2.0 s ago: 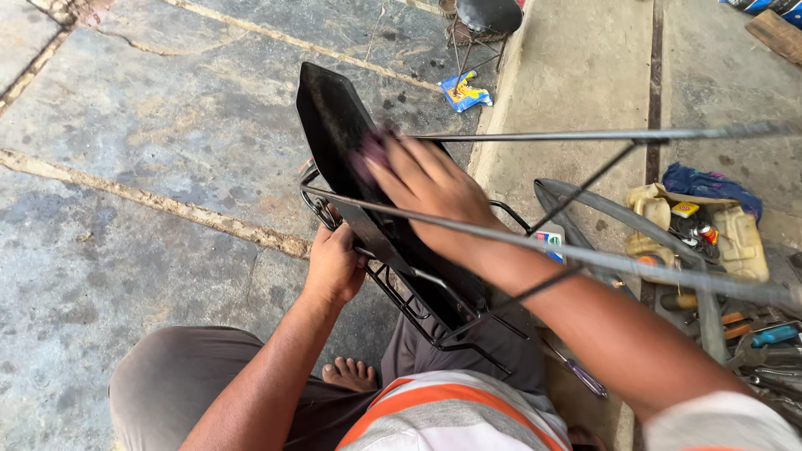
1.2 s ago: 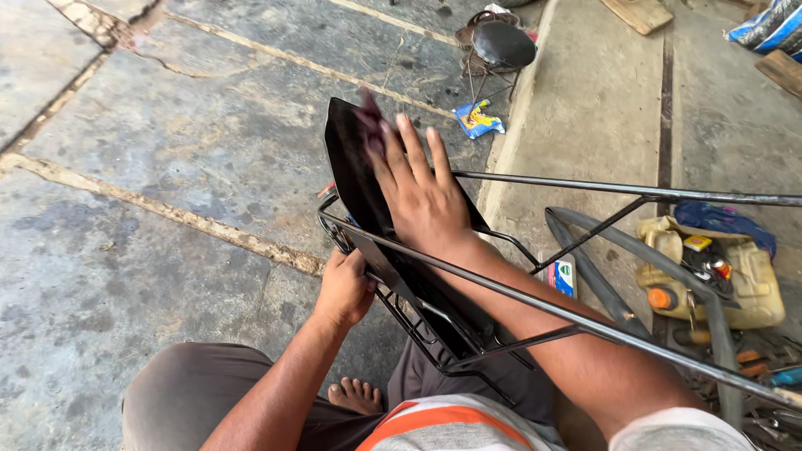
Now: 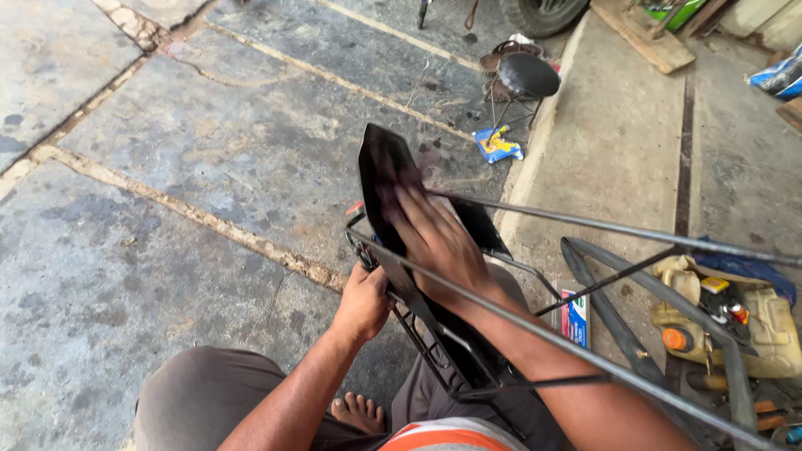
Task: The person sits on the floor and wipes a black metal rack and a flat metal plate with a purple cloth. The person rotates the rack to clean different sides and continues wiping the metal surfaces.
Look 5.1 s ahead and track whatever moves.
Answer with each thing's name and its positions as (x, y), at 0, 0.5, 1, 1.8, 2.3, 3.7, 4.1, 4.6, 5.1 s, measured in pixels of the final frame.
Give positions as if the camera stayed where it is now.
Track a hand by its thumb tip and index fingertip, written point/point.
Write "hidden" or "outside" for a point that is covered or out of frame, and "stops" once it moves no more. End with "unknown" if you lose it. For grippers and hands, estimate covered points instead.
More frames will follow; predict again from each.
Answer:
purple cloth: (401, 188) (366, 128) (413, 167) (402, 129) (378, 123) (355, 157) (353, 233) (385, 275) (425, 290)
left hand: (394, 262)/(397, 267) (397, 260)/(403, 262) (391, 256)/(398, 253) (392, 253)/(401, 251) (395, 253)/(402, 251) (399, 258)/(406, 250) (388, 259)/(394, 254) (384, 265)/(385, 263) (389, 266)/(390, 264)
right hand: (410, 237)/(396, 206) (373, 151)/(368, 118) (407, 166)/(423, 157) (399, 146)/(408, 131) (373, 129)/(376, 116) (358, 169)/(356, 161) (370, 246)/(364, 234) (398, 273)/(399, 263) (434, 319)/(434, 308)

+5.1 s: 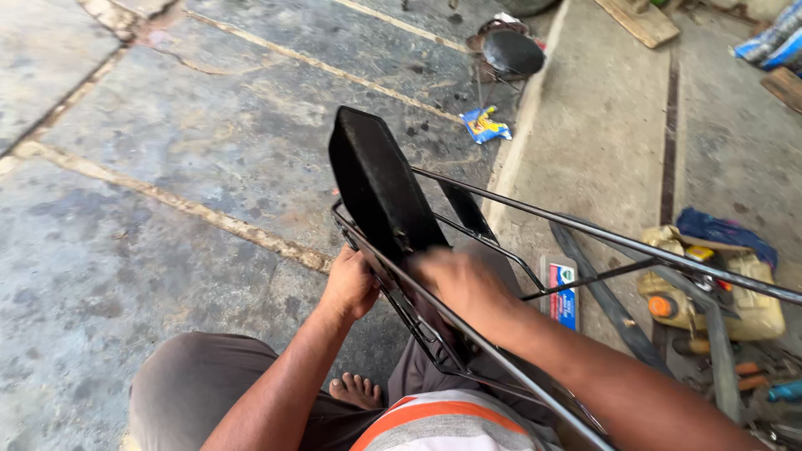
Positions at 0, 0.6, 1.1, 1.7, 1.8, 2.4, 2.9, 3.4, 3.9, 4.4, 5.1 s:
purple cloth: (414, 267) (427, 233) (425, 238) (416, 228) (414, 226) (409, 227) (396, 213) (402, 239) (405, 265) (392, 247) (375, 224)
left hand: (377, 245)/(379, 243) (379, 246)/(382, 245) (374, 249)/(376, 249) (376, 249)/(381, 252) (376, 249)/(380, 251) (379, 258)/(384, 255) (376, 249)/(378, 248) (374, 255)/(376, 250) (373, 256)/(377, 259) (371, 259)/(376, 256) (375, 261)/(378, 263)
right hand: (423, 295)/(423, 284) (429, 263)/(423, 237) (437, 261)/(431, 237) (438, 272)/(426, 256) (436, 258)/(426, 238) (419, 244)/(405, 220) (410, 231)/(402, 212) (413, 273)/(398, 244) (423, 296)/(409, 262) (407, 280)/(388, 240) (399, 271)/(392, 228)

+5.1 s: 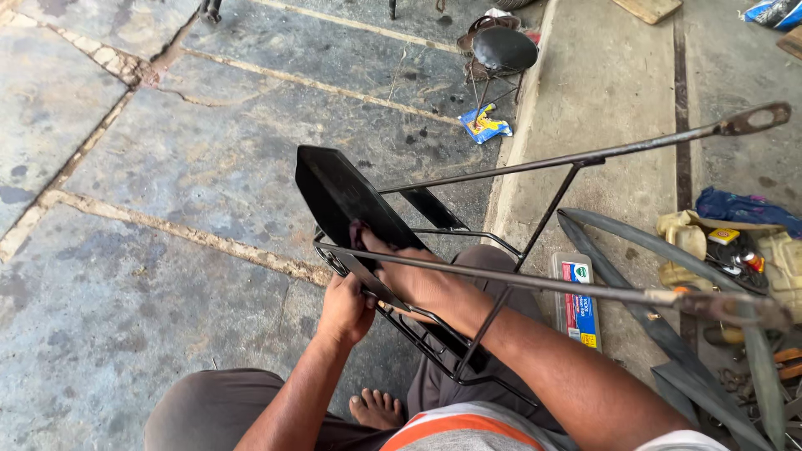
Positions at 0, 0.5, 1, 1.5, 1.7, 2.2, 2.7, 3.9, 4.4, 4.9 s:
black metal rack with attached plate: (399, 263) (395, 254) (396, 273) (388, 324) (414, 349) (424, 366) (424, 368) (432, 355) stops
purple cloth: (358, 236) (487, 322) (474, 203) (422, 238) (493, 321) (496, 293) (473, 313) (450, 281) (490, 295) (514, 274)
left hand: (365, 271)/(368, 273) (340, 234)/(360, 243) (335, 230)/(380, 243) (378, 274)/(406, 275) (405, 317)/(419, 294) (421, 338)/(420, 286) (417, 337)/(419, 287) (412, 330)/(421, 286) stops
right hand: (388, 280)/(376, 237) (500, 298)/(489, 294) (477, 196)/(469, 197) (437, 238)/(420, 230) (514, 339)/(503, 319) (512, 297)/(497, 284) (494, 311)/(480, 303) (470, 287)/(460, 272) (510, 294)/(496, 291) (505, 283)/(493, 281)

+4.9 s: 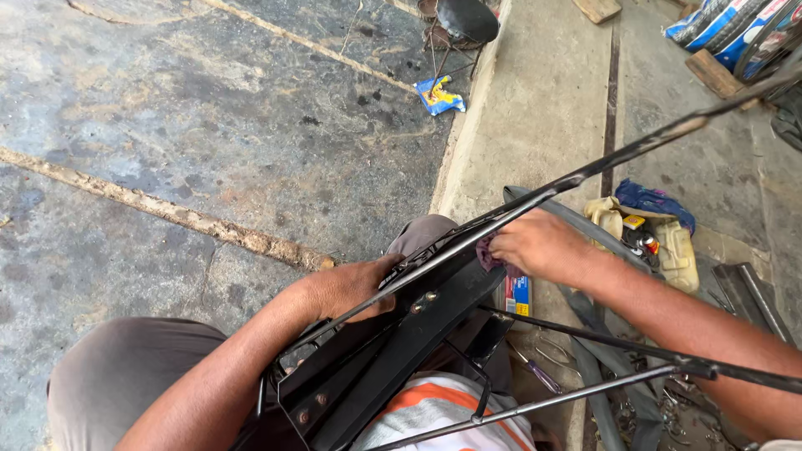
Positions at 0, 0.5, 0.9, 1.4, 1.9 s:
black metal rack with attached plate: (403, 332) (399, 336) (394, 343) (393, 343) (398, 348)
purple cloth: (491, 253) (450, 298) (432, 318) stops
right hand: (482, 261)/(470, 258) (463, 307)/(452, 300) (454, 322)/(430, 309) (463, 312)/(433, 305) (454, 317)/(439, 306)

